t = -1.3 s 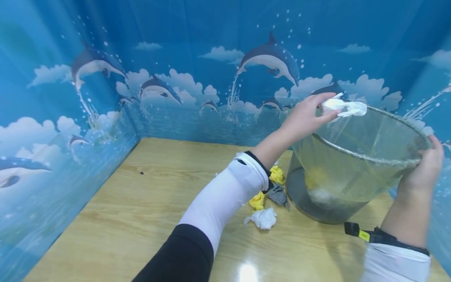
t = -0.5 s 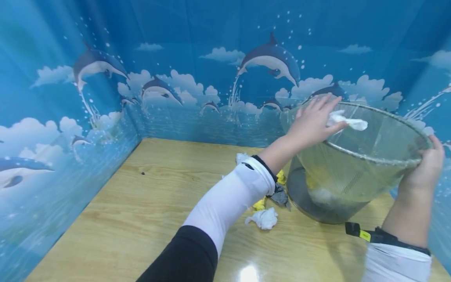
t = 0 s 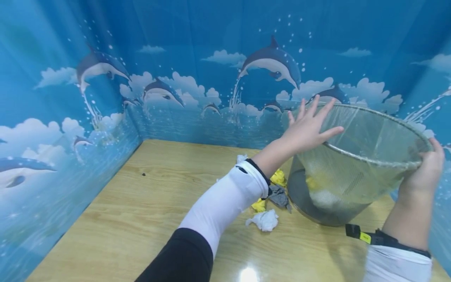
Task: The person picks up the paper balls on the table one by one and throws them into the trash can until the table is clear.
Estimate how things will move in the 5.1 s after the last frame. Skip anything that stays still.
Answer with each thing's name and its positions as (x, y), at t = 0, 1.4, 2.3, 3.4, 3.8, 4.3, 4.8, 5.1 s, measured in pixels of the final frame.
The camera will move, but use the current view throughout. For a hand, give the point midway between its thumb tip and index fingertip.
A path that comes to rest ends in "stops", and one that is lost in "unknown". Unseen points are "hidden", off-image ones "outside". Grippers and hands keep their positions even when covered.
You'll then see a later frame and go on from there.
white crumpled paper ball: (266, 221) (266, 221) (266, 221) (268, 223) (263, 222) (258, 217) (258, 208) (262, 203)
left hand: (339, 112) (278, 129) (270, 185) (268, 228) (265, 226) (261, 221) (262, 211) (266, 205)

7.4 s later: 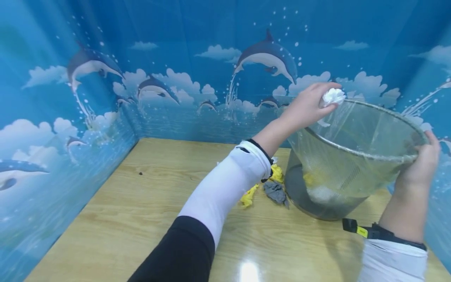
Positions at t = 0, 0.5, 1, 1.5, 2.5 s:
white crumpled paper ball: (333, 98) (338, 98) (330, 129) hidden hidden
left hand: (339, 96) (345, 98) (348, 98) (345, 98) (307, 109)

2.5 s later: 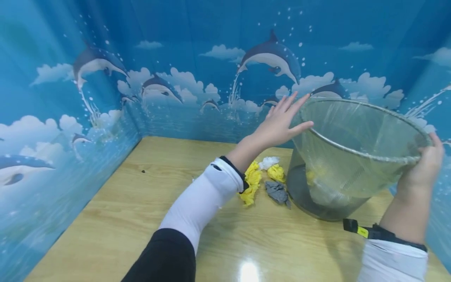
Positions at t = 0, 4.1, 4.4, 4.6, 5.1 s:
yellow crumpled paper ball: (247, 197) (253, 198) (256, 189) (258, 184) (270, 159)
left hand: (310, 109) (255, 201) (258, 190) (261, 185) (275, 160)

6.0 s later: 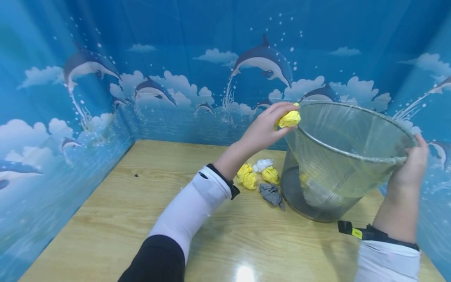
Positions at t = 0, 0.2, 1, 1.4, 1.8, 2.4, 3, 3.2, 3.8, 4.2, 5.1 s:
yellow crumpled paper ball: (289, 119) (301, 113) (336, 113) (334, 114) hidden hidden hidden hidden hidden hidden hidden
left hand: (297, 118) (309, 111) (342, 111) (341, 113) (343, 110) (308, 99) (273, 119) (269, 129) (273, 161) (276, 177) (278, 199)

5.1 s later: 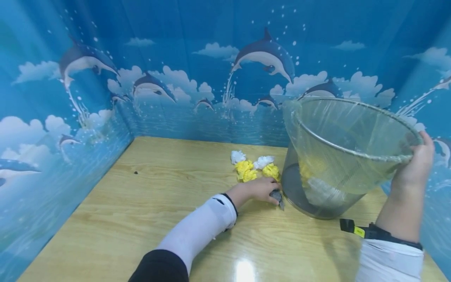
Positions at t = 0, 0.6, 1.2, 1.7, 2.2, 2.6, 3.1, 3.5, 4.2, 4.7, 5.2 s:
gray crumpled paper ball: (276, 196) (273, 199) (272, 196) (274, 182) (272, 164) (268, 139) (272, 107) (300, 92) (342, 114) (343, 122) hidden
left hand: (279, 197) (275, 201) (275, 199) (278, 183) (276, 163) (271, 137) (277, 104) (304, 88) (348, 109) (352, 112) (331, 110)

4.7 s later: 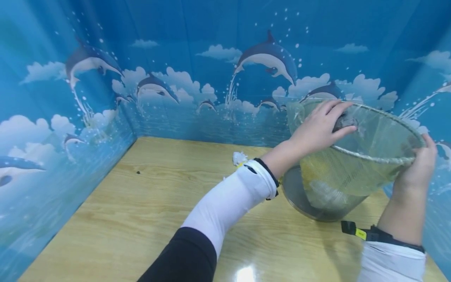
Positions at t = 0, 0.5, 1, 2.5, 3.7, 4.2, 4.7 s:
yellow crumpled paper ball: (252, 180) (252, 180) (252, 180) (254, 180) (249, 185) (252, 179) (260, 166)
left hand: (354, 114) (334, 112) (287, 114) (259, 179) (250, 189) (256, 183) (263, 168)

